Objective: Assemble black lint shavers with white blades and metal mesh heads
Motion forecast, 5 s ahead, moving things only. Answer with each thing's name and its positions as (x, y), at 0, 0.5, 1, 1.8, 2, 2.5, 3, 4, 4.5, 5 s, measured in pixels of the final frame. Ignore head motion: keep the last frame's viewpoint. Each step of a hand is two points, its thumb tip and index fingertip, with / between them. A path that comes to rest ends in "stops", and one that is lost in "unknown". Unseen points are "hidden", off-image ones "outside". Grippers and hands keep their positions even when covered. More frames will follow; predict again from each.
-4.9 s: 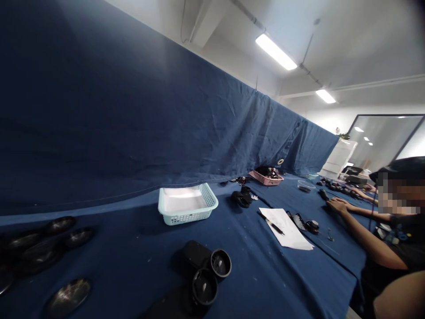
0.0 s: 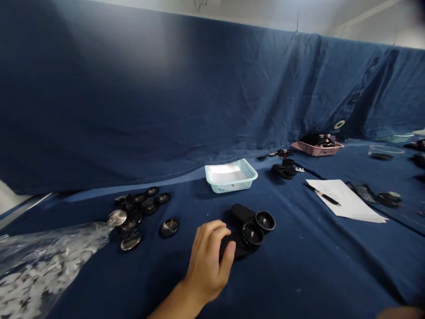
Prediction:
black lint shaver body: (243, 242) (243, 242) (212, 270) (228, 276) (231, 272) (224, 259) (225, 264) stops
round metal mesh head with black rim: (169, 228) (169, 229) (169, 230) (193, 241) (196, 225) (197, 228) (199, 228) (203, 218) (204, 217) (202, 221)
left hand: (227, 243)/(231, 233) (194, 222)/(195, 216) (170, 242)/(176, 225) (199, 257)/(195, 241) (204, 233)/(196, 233) (198, 241)/(205, 219) (199, 235)/(207, 222) (203, 218)/(194, 211) (203, 214)/(192, 210) (203, 215)/(191, 217)

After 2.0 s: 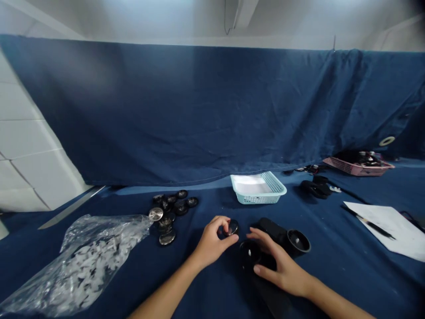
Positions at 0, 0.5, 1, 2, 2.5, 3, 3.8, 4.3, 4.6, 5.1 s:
black lint shaver body: (264, 282) (255, 268) (255, 274) stops
round metal mesh head with black rim: (230, 229) (228, 234) (228, 234) (222, 224) (221, 222) (219, 224) (217, 228) (215, 231) (212, 232) (205, 227)
left hand: (235, 238)/(227, 236) (226, 245)/(234, 225) (227, 240)/(235, 228) (230, 224)/(221, 216) (230, 220)/(219, 215) (231, 221)/(218, 221) (225, 232)/(221, 228) (216, 235)/(216, 224) (215, 239)/(212, 229) unknown
right hand: (256, 268)/(251, 231) (258, 272)/(251, 238) (293, 178)/(289, 179) (307, 186)/(307, 185) unknown

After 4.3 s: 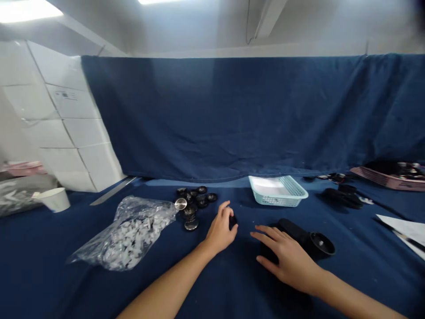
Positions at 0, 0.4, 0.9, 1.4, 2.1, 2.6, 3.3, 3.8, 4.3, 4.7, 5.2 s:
black lint shaver body: (282, 284) (282, 284) (282, 284) (282, 284) (282, 284) (282, 284) (282, 284) (261, 251) (259, 242) (261, 237) (261, 237)
round metal mesh head with black rim: (232, 222) (229, 223) (223, 218) (217, 214) (229, 224) (228, 217) stops
white plastic blade rotor: hidden hidden hidden hidden hidden (216, 211) (272, 230) (268, 225) (258, 219) (259, 224) (256, 222)
right hand: (260, 255)/(249, 235) (242, 233)/(238, 229) (187, 223)/(183, 214) (170, 211)/(170, 203) (138, 235)/(138, 230) (222, 202)/(220, 206) (276, 223)/(275, 229) (273, 219)/(272, 224) (263, 213)/(262, 218) (265, 221)/(262, 222) (264, 222)/(263, 214)

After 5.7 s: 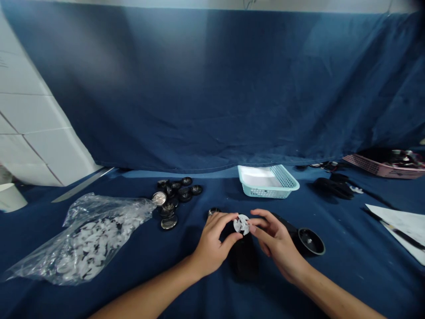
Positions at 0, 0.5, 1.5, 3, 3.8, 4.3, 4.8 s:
white plastic blade rotor: (242, 224) (241, 224) (243, 225) (248, 230) stops
right hand: (251, 224)/(251, 214) (250, 224)/(250, 213) (250, 224)/(251, 213) (248, 228)/(247, 224) stops

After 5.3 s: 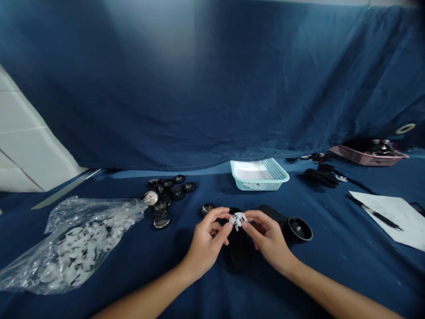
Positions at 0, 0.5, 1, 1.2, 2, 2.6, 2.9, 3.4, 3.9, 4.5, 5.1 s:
black lint shaver body: (239, 242) (239, 242) (239, 242) (239, 242) (232, 257) (232, 258) (233, 259) (232, 261) (232, 262) (232, 262) (231, 270)
white plastic blade rotor: (238, 220) (241, 228) (239, 232) (232, 222) (226, 224) (226, 225) (226, 225) (225, 229) (225, 230) (225, 230) (223, 238)
left hand: (232, 224)/(229, 211) (229, 230)/(236, 221) (241, 243)/(240, 221) (234, 234)/(233, 212) (226, 232)/(231, 220) (227, 231)/(229, 219) (227, 234)/(231, 221) (228, 238)/(232, 225) (231, 235)/(231, 228) (223, 236)/(227, 218) (220, 239)/(224, 215)
right hand: (242, 222)/(240, 217) (246, 225)/(242, 224) (249, 231)/(242, 228) (252, 227)/(250, 209) (235, 240)/(233, 219) (234, 240)/(232, 221) (235, 241)/(232, 222) (235, 243)/(234, 219) (234, 244)/(233, 220) (234, 245)/(233, 220) (234, 252)/(232, 225)

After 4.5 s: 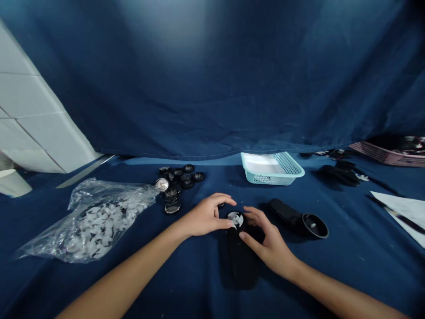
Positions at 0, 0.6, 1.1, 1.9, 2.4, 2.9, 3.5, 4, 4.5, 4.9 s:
black lint shaver body: (242, 251) (241, 258) (238, 264) stops
white plastic blade rotor: (235, 220) (234, 227) (230, 234) (230, 233) (230, 238) (231, 233) stops
left hand: (234, 225)/(237, 208) (231, 228)/(234, 206) (235, 232)/(238, 210) (228, 231)/(239, 209) (237, 241)/(248, 218) (230, 230)/(239, 209) (238, 244)/(243, 219) (232, 243)/(240, 212) (234, 230)/(236, 209) (230, 238)/(237, 209)
right hand: (244, 234)/(243, 211) (244, 241)/(243, 216) (242, 248)/(240, 220) stops

